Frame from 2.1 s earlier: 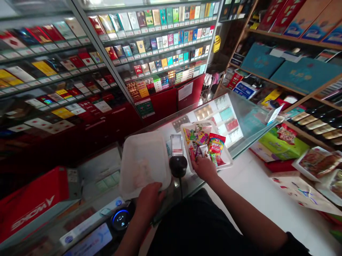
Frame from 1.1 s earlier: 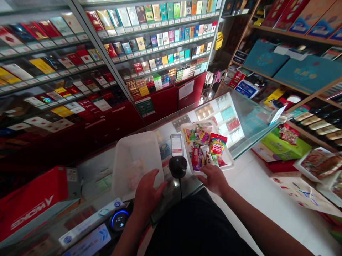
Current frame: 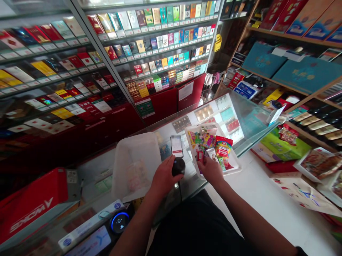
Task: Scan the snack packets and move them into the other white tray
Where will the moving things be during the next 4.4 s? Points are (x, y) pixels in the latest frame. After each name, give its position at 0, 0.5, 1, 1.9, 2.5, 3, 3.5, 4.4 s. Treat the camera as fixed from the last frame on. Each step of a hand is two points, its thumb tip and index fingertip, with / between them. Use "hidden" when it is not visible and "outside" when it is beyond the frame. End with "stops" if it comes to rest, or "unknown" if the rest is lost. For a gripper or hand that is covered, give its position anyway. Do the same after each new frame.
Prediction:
small red snack packet: (200, 154) (204, 156) (190, 163) (181, 156) (177, 151) (177, 155) (177, 154) (150, 151)
left hand: (180, 175)/(176, 156) (182, 184)/(184, 179) (180, 165)/(182, 157) (170, 156)/(173, 152) (169, 158)/(168, 148) (170, 162)/(169, 152) (170, 162)/(170, 153) (139, 158)/(142, 150)
right hand: (199, 161)/(204, 163) (203, 161)/(207, 160) (195, 165)/(190, 160) (192, 153)/(189, 148) (188, 155)/(186, 145) (188, 157)/(185, 148) (189, 158)/(186, 149) (159, 159)/(159, 148)

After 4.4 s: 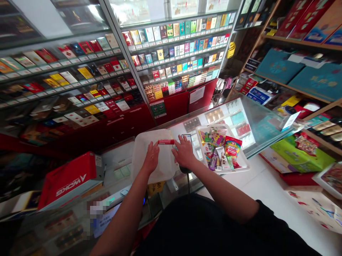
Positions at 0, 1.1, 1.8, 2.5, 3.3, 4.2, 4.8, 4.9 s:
small red snack packet: (166, 142) hidden (154, 150) stops
long white snack packet: (221, 156) (221, 156) (221, 156) (222, 153) (220, 150) (197, 144) (190, 143) (190, 143)
left hand: (157, 147)/(158, 142) (159, 139)/(159, 135) (212, 148)/(210, 142) (219, 152)/(221, 146) (214, 145)/(218, 144) (185, 143)/(186, 144) (178, 145)/(178, 139) (178, 145)/(177, 136)
right hand: (173, 150)/(173, 141) (162, 155)/(166, 141) (222, 152)/(226, 145) (222, 160)/(229, 157) (223, 156)/(220, 153) (209, 144)/(208, 146) (203, 142)/(203, 136) (204, 143)/(205, 134)

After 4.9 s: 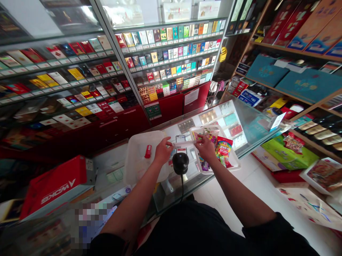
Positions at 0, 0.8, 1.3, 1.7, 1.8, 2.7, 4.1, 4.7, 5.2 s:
long white snack packet: (183, 144) (182, 147) (162, 148) (144, 148) stops
yellow and pink snack packet: (211, 139) (211, 139) (211, 139) (211, 139) (211, 139) hidden (209, 136) (202, 141) (191, 138)
left hand: (172, 147)/(171, 138) (170, 148)/(169, 138) (152, 154)/(150, 146) (139, 156)/(133, 153) (139, 156)/(132, 153) (196, 144)/(195, 139) (208, 143)/(207, 137) (197, 148)/(193, 137) (186, 144)/(183, 137)
right hand: (197, 144)/(198, 135) (194, 144)/(194, 136) (173, 140)/(170, 133) (150, 135)/(146, 128) (148, 137)/(144, 129) (206, 136)/(206, 134) (215, 133)/(215, 128) (211, 143)/(210, 140) (199, 141)/(200, 140)

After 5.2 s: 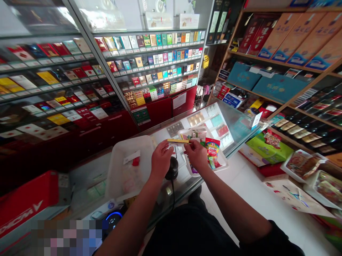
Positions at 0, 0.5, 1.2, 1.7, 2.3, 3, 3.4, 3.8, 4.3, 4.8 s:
yellow and pink snack packet: (178, 141) (174, 143) (171, 142) (166, 144) (164, 148) (161, 147) (135, 147) (140, 147) stops
left hand: (173, 147)/(170, 140) (165, 145)/(165, 146) (164, 149)/(162, 143) (157, 150)/(157, 144) (156, 153)/(156, 148) (153, 154)/(152, 150) (125, 156)/(120, 149) (139, 149)/(136, 144) (180, 146)/(180, 140) unknown
right hand: (186, 143)/(187, 143) (185, 143)/(184, 145) (179, 146)/(177, 142) (176, 147)/(173, 144) (174, 150)/(172, 144) (171, 148)/(169, 142) (153, 147)/(149, 137) (166, 146)/(165, 136) (193, 141)/(191, 135) (200, 150)/(197, 147)

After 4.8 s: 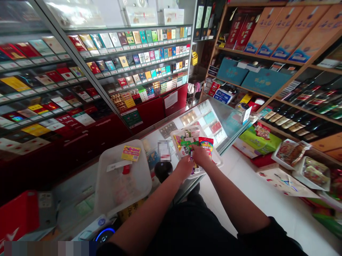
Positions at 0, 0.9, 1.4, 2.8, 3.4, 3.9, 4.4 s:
long purple snack packet: (190, 163) (193, 159) (192, 147) (155, 153) (153, 157) (152, 157) (129, 165)
right hand: (194, 151)/(191, 148) (196, 150)/(194, 150) (202, 137)/(200, 136) (172, 147)/(168, 138) (169, 151)/(163, 144) (167, 152)/(162, 147) (148, 163)/(144, 163)

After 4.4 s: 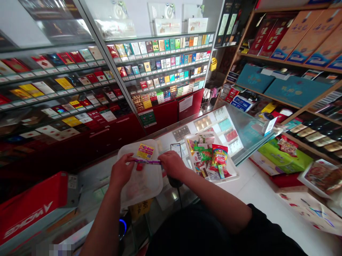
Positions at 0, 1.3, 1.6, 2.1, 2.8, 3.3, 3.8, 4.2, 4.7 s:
long purple snack packet: (145, 161) (135, 180) stops
green and white snack packet: (203, 151) (203, 151) (203, 151) (203, 148) (202, 148) (202, 145) (201, 144) (196, 144) (192, 147)
left hand: (132, 161)/(133, 154) (190, 152)/(192, 148) (200, 155)/(202, 154) (200, 160)/(201, 154) (198, 159)/(197, 155) (192, 149)/(193, 141) (194, 147)/(195, 139) (187, 146)/(186, 139) (183, 148)/(185, 141)
right hand: (162, 163)/(158, 162) (208, 152)/(206, 147) (214, 155)/(211, 151) (207, 162)/(203, 151) (206, 156)/(203, 154) (207, 147)/(203, 144) (204, 145)/(202, 147) (199, 148)/(199, 143) (196, 140)/(195, 140)

